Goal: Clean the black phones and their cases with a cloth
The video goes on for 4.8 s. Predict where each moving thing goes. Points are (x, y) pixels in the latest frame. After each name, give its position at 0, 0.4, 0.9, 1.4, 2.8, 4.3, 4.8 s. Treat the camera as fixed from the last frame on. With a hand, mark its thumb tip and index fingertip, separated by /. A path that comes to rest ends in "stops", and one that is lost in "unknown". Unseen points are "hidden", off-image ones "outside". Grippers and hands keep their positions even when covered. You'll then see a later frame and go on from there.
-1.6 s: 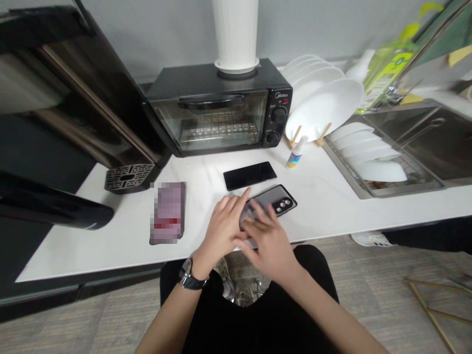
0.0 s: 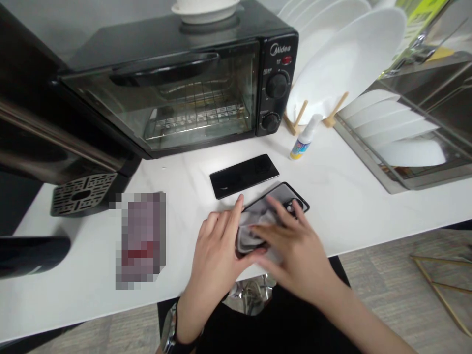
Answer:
black phone case: (269, 214) (262, 217) (263, 221) (264, 220) (258, 219) (261, 226) (265, 219)
gray cleaning cloth: (254, 225) (285, 196) (270, 218) (261, 227) (278, 196) (286, 208) (261, 227)
left hand: (260, 244)/(243, 194) (261, 246)/(243, 195) (263, 250)/(246, 199) (264, 252)/(241, 199) (262, 243)/(242, 195) (244, 241)/(249, 233) (240, 243)/(246, 238)
right hand: (247, 252)/(249, 226) (270, 240)/(270, 213) (259, 246)/(260, 220) (258, 251)/(260, 224) (252, 249)/(258, 215) (268, 228)/(272, 200) (255, 251)/(259, 212)

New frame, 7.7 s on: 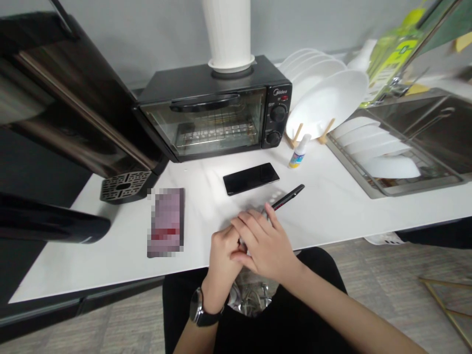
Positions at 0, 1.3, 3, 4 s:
gray cleaning cloth: (251, 215) (249, 228) (243, 233) (240, 226)
left hand: (245, 231)/(248, 242) (248, 226)/(250, 225) (243, 227)/(247, 229) (242, 226)/(245, 231)
right hand: (229, 256)/(231, 223) (239, 255)/(244, 214) (231, 264)/(237, 217) (229, 267)/(233, 218)

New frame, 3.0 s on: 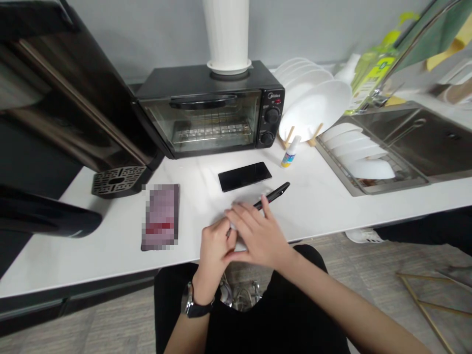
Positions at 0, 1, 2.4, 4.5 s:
black phone case: (263, 202) (260, 203) (250, 207) hidden
gray cleaning cloth: (236, 225) (233, 220) (245, 211) (245, 207)
right hand: (224, 254)/(230, 211) (222, 257)/(226, 212) (234, 233)/(244, 203) (249, 197)/(252, 202)

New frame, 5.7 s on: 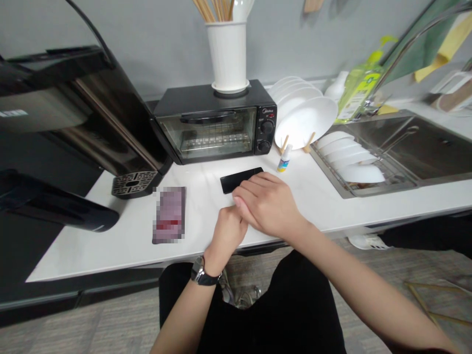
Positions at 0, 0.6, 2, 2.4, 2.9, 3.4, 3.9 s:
gray cleaning cloth: hidden hidden (246, 215) (248, 206) (238, 214) (257, 201) (249, 206)
right hand: (240, 192)/(244, 199) (236, 195)/(237, 200) (240, 190)/(246, 200) (245, 187)/(250, 197) (242, 188)/(247, 197) (247, 179)/(251, 187) (245, 183)/(244, 185)

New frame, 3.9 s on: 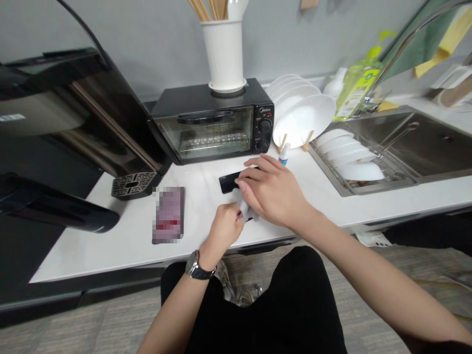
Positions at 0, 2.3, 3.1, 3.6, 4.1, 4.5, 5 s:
black phone case: (246, 211) hidden hidden hidden (241, 203) (251, 203) (248, 200)
gray cleaning cloth: (246, 205) (250, 213) hidden hidden (250, 206) (257, 200) (259, 194)
left hand: (242, 207)/(243, 219) (244, 207)/(247, 217) (244, 207)/(247, 214) (245, 206)/(249, 212) (242, 207)/(246, 214) (247, 207)/(252, 210) (243, 204)/(247, 213)
right hand: (242, 181)/(242, 184) (230, 187)/(243, 197) (233, 187)/(245, 197) (227, 188)/(246, 197) (228, 187)/(250, 192) (228, 190)/(250, 195) (264, 171)/(246, 172)

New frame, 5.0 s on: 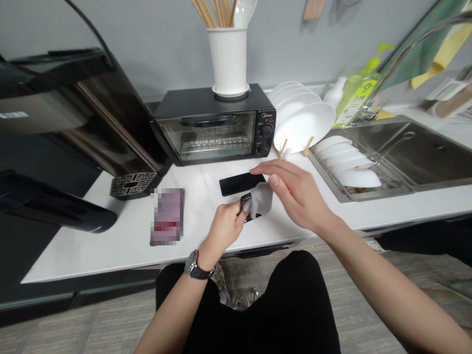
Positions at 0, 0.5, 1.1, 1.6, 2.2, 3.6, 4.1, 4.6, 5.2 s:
black phone case: (249, 205) hidden hidden (250, 216) (268, 208) (268, 207) (245, 219) stops
gray cleaning cloth: (260, 200) (255, 207) (249, 214) (264, 208) hidden (232, 226) (256, 213) (248, 218) (258, 209)
left hand: (243, 208)/(247, 217) (242, 213)/(245, 222) (244, 211)/(250, 216) (244, 219)/(244, 219) (239, 223)/(245, 226) (236, 223)/(239, 232) (242, 221)/(247, 224) stops
right hand: (266, 178)/(248, 177) (240, 197)/(249, 198) (249, 200)/(255, 198) (264, 199)/(256, 200) (237, 218)/(233, 207) (243, 216)/(239, 212) (255, 205)/(254, 211) (254, 209)/(247, 206) (256, 207)/(254, 208)

